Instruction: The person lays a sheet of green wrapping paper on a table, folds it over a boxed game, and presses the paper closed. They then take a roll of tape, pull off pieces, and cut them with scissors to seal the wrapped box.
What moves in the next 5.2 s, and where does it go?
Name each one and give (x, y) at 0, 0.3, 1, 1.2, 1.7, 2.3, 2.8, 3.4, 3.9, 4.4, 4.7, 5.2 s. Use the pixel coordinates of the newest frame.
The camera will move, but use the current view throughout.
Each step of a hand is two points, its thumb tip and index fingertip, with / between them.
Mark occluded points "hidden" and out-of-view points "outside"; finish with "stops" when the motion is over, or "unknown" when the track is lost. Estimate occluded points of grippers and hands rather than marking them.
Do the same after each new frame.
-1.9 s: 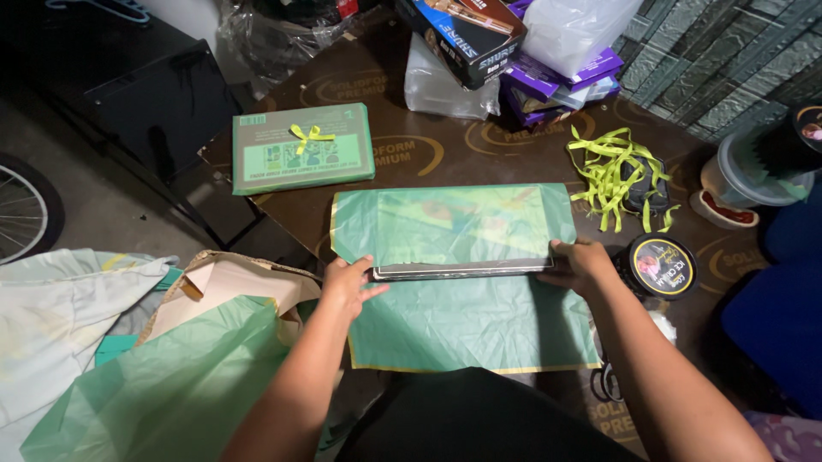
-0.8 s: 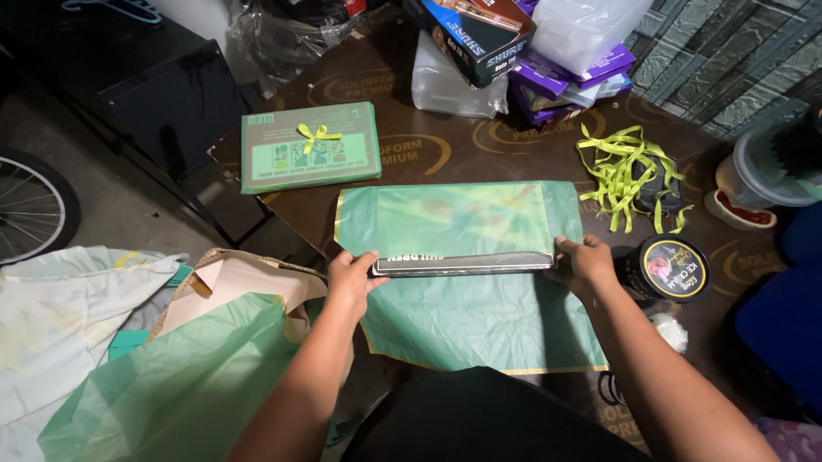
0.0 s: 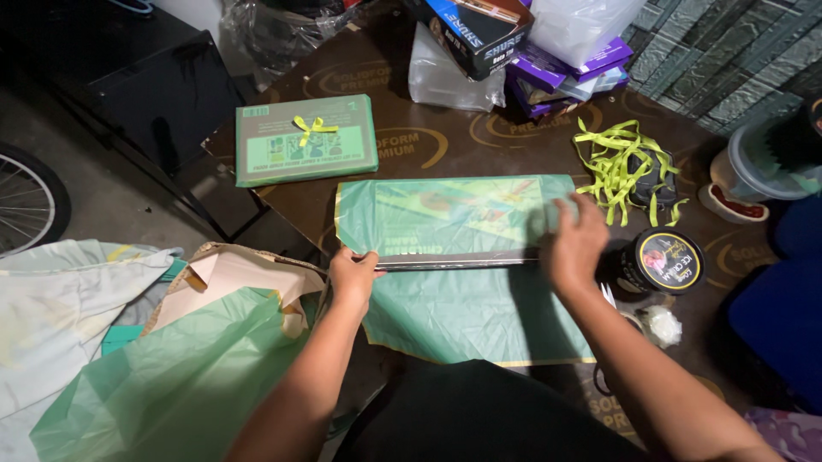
green wrapping paper sheet: (460, 275) (462, 275) (463, 272) (464, 272) (460, 271) (460, 237) (461, 226) (455, 228) (461, 227) (461, 217) (459, 216) (465, 220)
left hand: (375, 251)/(371, 256) (375, 252)/(373, 255) (428, 311)/(421, 306) (471, 376)/(468, 354) (475, 357)/(473, 349) (462, 234)/(464, 224) (460, 201)/(466, 187) (351, 267)/(361, 252) (384, 208)/(374, 176) (458, 212)/(456, 204) (453, 213)/(451, 204) (457, 215)/(447, 197)
right hand: (550, 237)/(559, 199) (479, 274)/(471, 231) (484, 265)/(472, 237) (482, 268)/(473, 238) (479, 274)/(472, 236) (480, 227)/(486, 230) (487, 234)/(495, 220) (484, 226)/(492, 217) (488, 223)/(488, 217) (491, 225)/(502, 225) (569, 279)/(557, 244) (579, 221)/(595, 224)

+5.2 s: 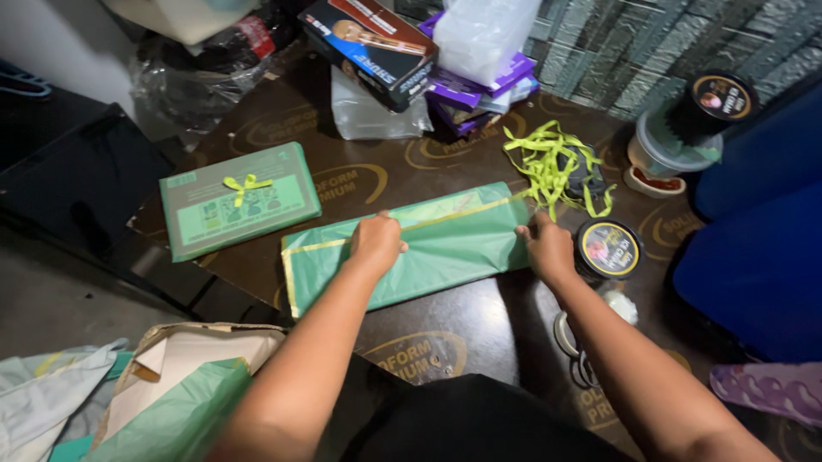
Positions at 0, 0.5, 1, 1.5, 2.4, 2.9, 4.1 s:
green wrapping paper sheet: (411, 249) (408, 250) (413, 255) (433, 241) (427, 251) (431, 258) (447, 260)
flat children's game box: (411, 246) (408, 249) (413, 254) (434, 239) (427, 251) (431, 258) (447, 260)
left hand: (402, 247)/(389, 231) (398, 248)/(389, 233) (409, 247)/(406, 234) (436, 232)/(434, 220) (430, 230)/(426, 224) (439, 235)/(439, 230) (472, 243)/(483, 241)
right hand: (518, 228)/(532, 228) (441, 242)/(438, 209) (452, 248)/(453, 223) (473, 232)/(477, 219) (467, 229)/(474, 223) (470, 250)/(482, 242) (526, 261)/(532, 260)

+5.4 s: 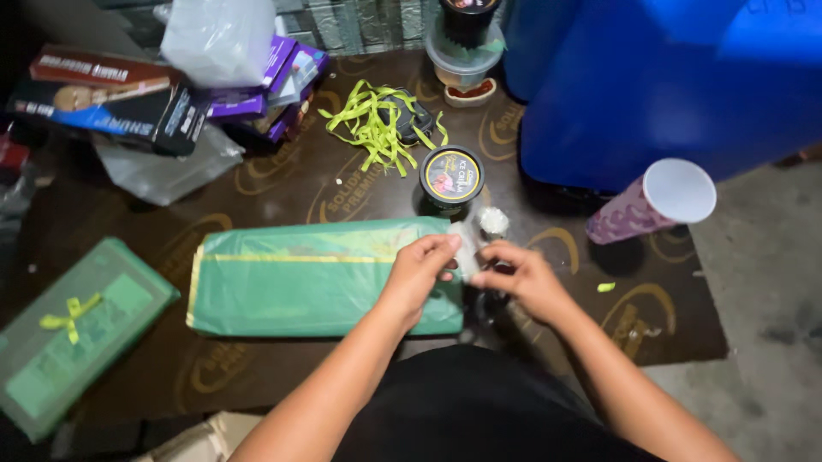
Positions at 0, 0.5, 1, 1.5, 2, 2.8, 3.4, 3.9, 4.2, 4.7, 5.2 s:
roll of clear tape: (464, 250) (427, 248) (384, 232) (414, 262) (414, 256) (407, 262) (400, 268) (369, 277) stops
black-handled scissors: (485, 290) (489, 268) (449, 263) hidden hidden hidden hidden (440, 293) stops
left hand: (455, 246)/(459, 247) (430, 275)/(431, 263) (385, 258)/(386, 249) (387, 275)/(400, 263) (387, 250)/(395, 238) (400, 257)/(396, 237) (379, 247)/(381, 240) (341, 264)/(335, 244) (325, 261)/(320, 251) (142, 183)/(134, 181) (138, 85)/(125, 79)
right hand: (478, 281)/(482, 266) (480, 256)/(470, 249) (410, 271)/(399, 255) (427, 225)/(418, 235) (429, 233)/(425, 238) (422, 252)/(408, 247) (424, 257)/(410, 243) (416, 257)/(406, 250) (397, 246)/(388, 241) (281, 158)/(270, 152) (228, 65)/(249, 60)

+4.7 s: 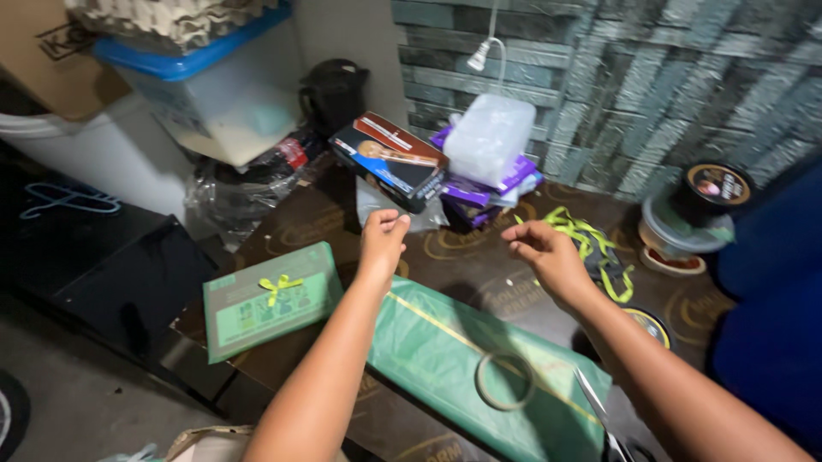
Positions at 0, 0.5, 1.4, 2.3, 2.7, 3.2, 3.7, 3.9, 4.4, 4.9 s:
stack of translucent plastic containers: (489, 139) (489, 139) (535, 112) outside outside outside outside outside outside outside
left hand: (406, 219)/(398, 214) (438, 156)/(430, 148) (508, 117)/(486, 93) outside outside outside outside outside outside outside
right hand: (514, 247)/(507, 239) (501, 162)/(513, 162) (572, 133)/(576, 118) outside outside outside outside outside outside outside

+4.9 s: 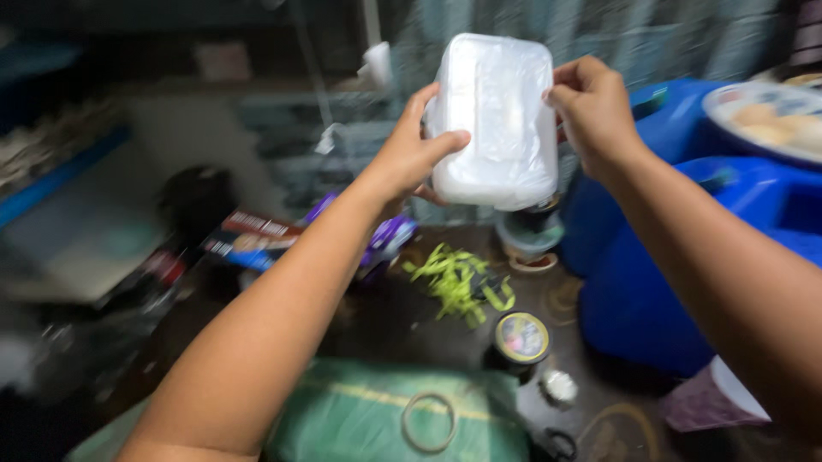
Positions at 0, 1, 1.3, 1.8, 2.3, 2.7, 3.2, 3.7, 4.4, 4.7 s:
roll of clear tape: (429, 422) (429, 422) (429, 422) (429, 422) outside outside outside outside outside outside
black-handled scissors: (550, 443) (550, 443) (550, 443) (550, 443) (493, 458) outside outside outside outside outside
stack of translucent plastic containers: (495, 122) (328, 239) (330, 244) (326, 267) stops
left hand: (465, 140)/(438, 87) (313, 253)/(292, 238) (327, 256)/(297, 227) (386, 398)/(384, 369) outside outside outside outside outside outside
right hand: (548, 93)/(547, 85) (359, 244)/(353, 214) (363, 246)/(364, 220) (416, 365)/(414, 343) outside outside outside outside outside outside

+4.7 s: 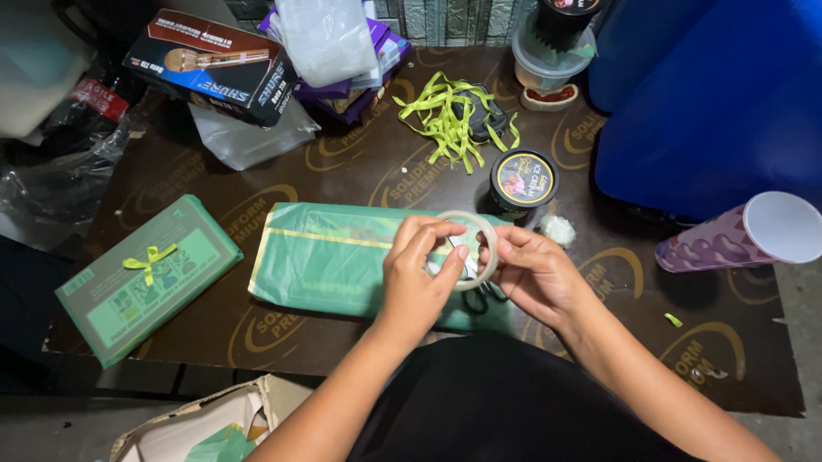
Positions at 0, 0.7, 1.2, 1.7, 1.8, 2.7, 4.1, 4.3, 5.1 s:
roll of clear tape: (462, 250) (464, 275) (456, 264) (472, 264) (473, 264) (471, 272) (480, 237) stops
left hand: (464, 250)/(460, 231) (458, 235)/(460, 232) (446, 231)/(447, 220) (481, 292)/(469, 230) (478, 294)/(470, 233) (473, 296)/(480, 240) (489, 203)/(495, 214) (488, 207)/(494, 214) (489, 200)/(498, 214)
right hand: (504, 241)/(482, 237) (504, 240)/(477, 241) (489, 262)/(482, 239) (487, 261)/(482, 242) (486, 261)/(481, 245) (493, 258)/(488, 251) (512, 189)/(515, 185) (512, 184)/(523, 173) (497, 297)/(500, 271)

